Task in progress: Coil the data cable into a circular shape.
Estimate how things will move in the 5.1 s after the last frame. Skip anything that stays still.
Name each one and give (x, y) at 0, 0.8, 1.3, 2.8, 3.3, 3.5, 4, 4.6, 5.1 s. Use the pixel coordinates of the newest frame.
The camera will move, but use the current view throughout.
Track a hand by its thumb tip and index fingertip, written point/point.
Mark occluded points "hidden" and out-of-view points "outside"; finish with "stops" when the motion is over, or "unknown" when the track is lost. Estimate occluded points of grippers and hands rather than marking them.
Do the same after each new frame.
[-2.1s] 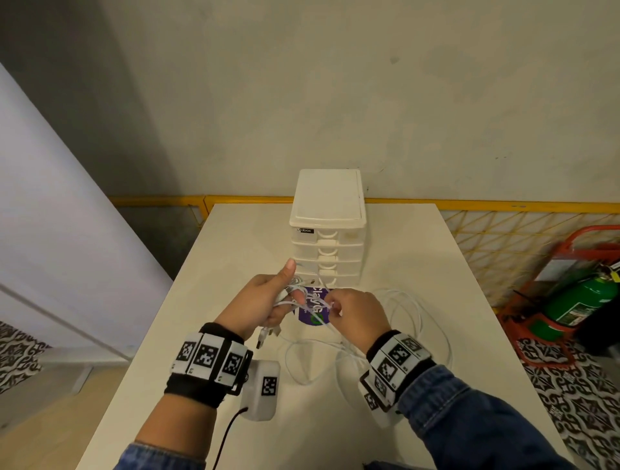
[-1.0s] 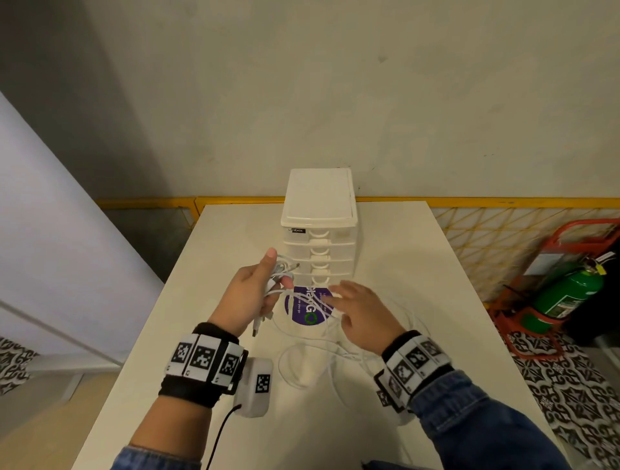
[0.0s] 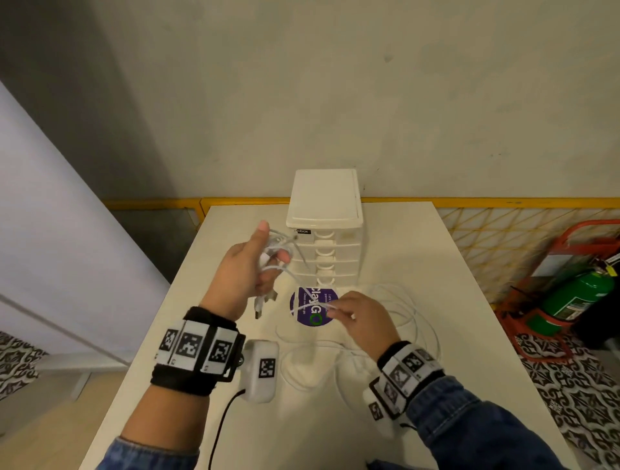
white data cable: (305, 305) (320, 267) (315, 282) (262, 263) (290, 281) (314, 279) (289, 253) (301, 281) (291, 286)
left hand: (263, 223)/(285, 261) (327, 217)/(331, 269) (327, 254)/(316, 303) (200, 197)/(216, 211) (296, 260)/(287, 270) (326, 286)/(306, 300) (239, 224)/(230, 247) (207, 235)/(198, 254) (274, 249)/(258, 264)
right hand: (327, 312)/(325, 309) (314, 287)/(315, 250) (310, 286)/(322, 252) (304, 325)/(311, 325) (326, 277)/(313, 279) (334, 270)/(329, 270) (364, 276)/(356, 269) (427, 294)/(416, 291) (345, 294)/(319, 276)

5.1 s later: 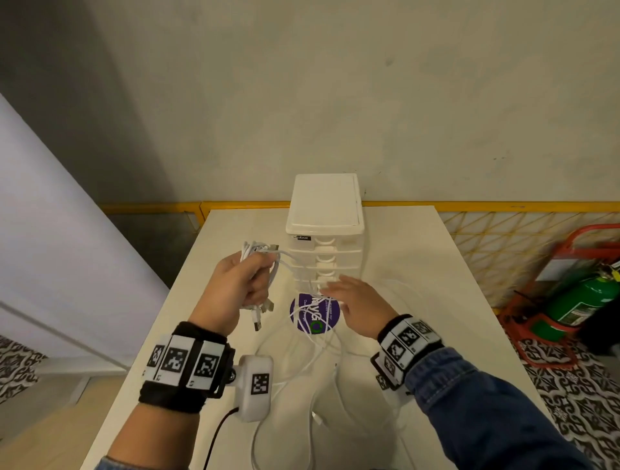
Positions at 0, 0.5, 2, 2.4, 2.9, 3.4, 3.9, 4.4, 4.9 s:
white data cable: (291, 296) (296, 299) (284, 341) (308, 352) (291, 284) (295, 275) (241, 255) (317, 300) (226, 247)
left hand: (273, 259)/(256, 274) (190, 274)/(184, 290) (255, 299)/(250, 313) (243, 299)/(247, 312) (298, 264)/(293, 285) (265, 224)/(289, 242) (261, 235)/(267, 251) (313, 260)/(324, 280) (198, 208)/(219, 220)
right hand: (346, 303)/(319, 284) (381, 291)/(379, 292) (325, 320)/(327, 326) (399, 286)/(420, 276) (300, 321)/(295, 295) (316, 309)/(307, 304) (305, 321)/(295, 319) (335, 266)/(329, 278) (308, 350)/(299, 348)

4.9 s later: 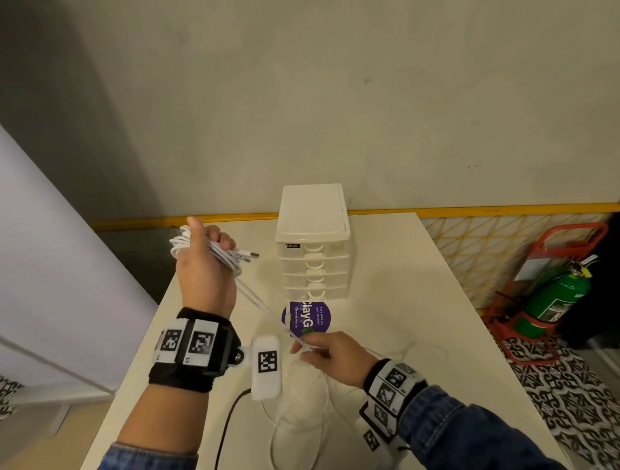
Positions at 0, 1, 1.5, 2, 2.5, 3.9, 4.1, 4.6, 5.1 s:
white data cable: (219, 255) (250, 268) (216, 267) (303, 303) (308, 325) (295, 305) (295, 304) (227, 246) (301, 283)
left hand: (192, 218)/(212, 229) (218, 228)/(223, 251) (241, 248)/(249, 259) (328, 308)/(317, 321) (331, 309)/(318, 325) (317, 309)/(298, 327) (295, 267)/(299, 293) (248, 216)/(251, 225) (334, 292)/(324, 298)
right hand: (302, 353)/(293, 351) (321, 347)/(314, 346) (299, 347)/(282, 342) (316, 281)/(302, 264) (321, 274)/(307, 290) (318, 285)/(309, 285) (316, 291)/(312, 291) (302, 339)/(301, 340) (321, 278)/(312, 273)

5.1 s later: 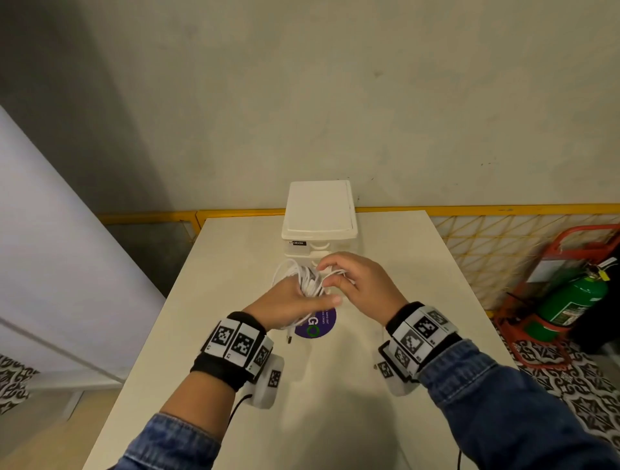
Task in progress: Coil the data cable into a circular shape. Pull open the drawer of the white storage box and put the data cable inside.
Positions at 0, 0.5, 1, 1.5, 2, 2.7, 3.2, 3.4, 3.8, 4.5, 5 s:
white data cable: (306, 282) (309, 289) (266, 261) (263, 256) (266, 263) (280, 281) (278, 279) (285, 284) (333, 286) (372, 274) (372, 253)
left hand: (339, 292)/(329, 298) (327, 281)/(305, 302) (250, 218)/(255, 238) (294, 255)/(290, 256) (308, 260)/(299, 271) (289, 258)/(279, 273) (275, 263)/(289, 266) (286, 276)/(292, 279) (330, 289)/(343, 296) (378, 283)/(375, 291) (319, 299)/(318, 303)
right hand: (326, 277)/(317, 272) (342, 271)/(327, 262) (308, 312)/(297, 294) (301, 301)/(296, 312) (304, 308)/(294, 306) (284, 295)/(320, 266) (277, 286)/(278, 267) (289, 288)/(289, 274) (340, 273)/(338, 268) (376, 254)/(371, 251) (359, 234)/(357, 211)

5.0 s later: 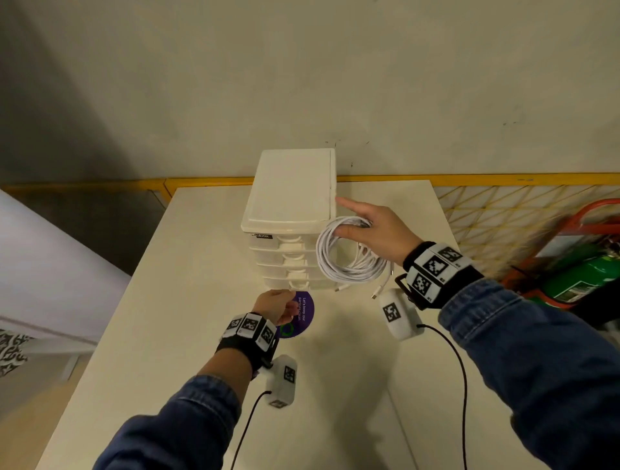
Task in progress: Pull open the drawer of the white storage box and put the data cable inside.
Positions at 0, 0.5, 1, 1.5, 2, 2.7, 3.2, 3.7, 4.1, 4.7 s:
white data cable: (352, 252) (353, 258) (350, 257) (348, 263) (282, 303) (298, 305) (301, 305) (294, 308) (294, 302) (293, 299)
translucent plastic drawer: (296, 284) (296, 287) (296, 310) (296, 316) (294, 316) (294, 316) (294, 316) (294, 316) (297, 311) (298, 307)
left hand: (294, 293)/(294, 297) (302, 296)/(304, 302) (298, 341)/(302, 346) (296, 361)/(292, 376) (266, 292)/(262, 285) (317, 335)/(297, 284) (316, 329)/(294, 284) (255, 230)/(241, 228) (267, 212)/(258, 205) (266, 210)/(256, 203)
right hand: (335, 229)/(337, 197) (334, 239)/(331, 210) (332, 238)/(332, 208) (332, 244)/(337, 212) (285, 285)/(289, 277) (305, 293)/(306, 282) (297, 365)/(306, 300) (294, 359)/(304, 304) (294, 346)/(302, 298) (284, 344)/(276, 299)

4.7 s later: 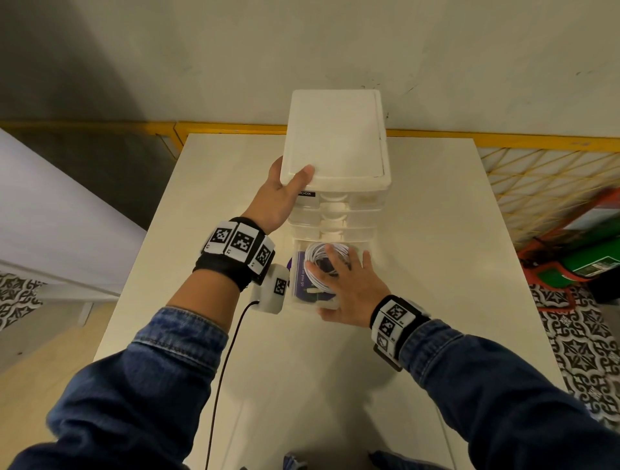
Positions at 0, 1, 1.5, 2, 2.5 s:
white data cable: (327, 265) (326, 255) (334, 250) hidden hidden
translucent plastic drawer: (331, 272) (331, 262) (332, 255) (332, 243) (333, 247)
right hand: (317, 310)/(309, 263) (337, 281)/(344, 264) (341, 268)/(384, 234) (332, 251)/(365, 233) (337, 256)/(373, 232)

